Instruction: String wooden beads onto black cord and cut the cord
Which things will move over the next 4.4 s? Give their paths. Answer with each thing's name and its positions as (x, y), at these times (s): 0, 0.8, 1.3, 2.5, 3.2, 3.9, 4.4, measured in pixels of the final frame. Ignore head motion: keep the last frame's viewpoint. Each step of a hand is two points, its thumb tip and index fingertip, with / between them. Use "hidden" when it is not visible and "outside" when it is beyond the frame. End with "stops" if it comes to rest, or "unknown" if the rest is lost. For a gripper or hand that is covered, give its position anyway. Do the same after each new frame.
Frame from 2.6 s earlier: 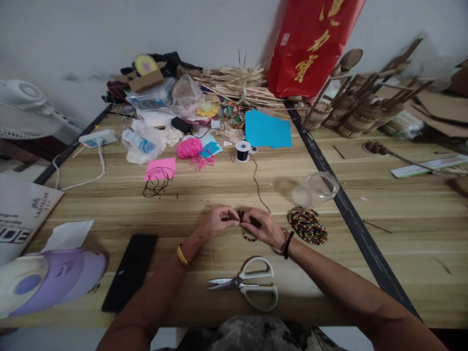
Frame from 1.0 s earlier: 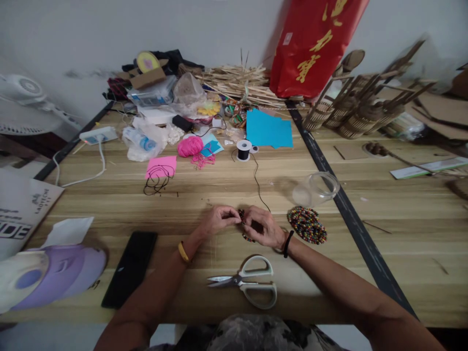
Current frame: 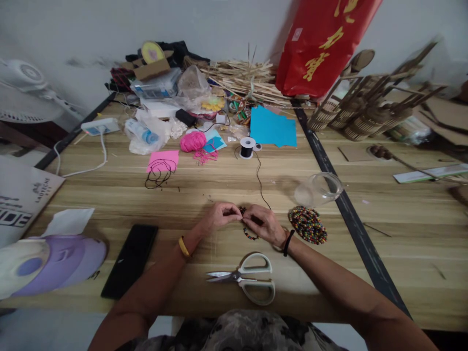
partly strung wooden bead strand: (249, 236) (249, 235) (249, 235) (250, 234) (251, 234) (252, 234) (265, 237)
right hand: (243, 220)/(244, 221) (244, 219)/(246, 222) (244, 219)/(245, 221) (245, 218)/(245, 220) (247, 216)/(245, 219) (246, 218)/(247, 221) (275, 229)/(275, 230)

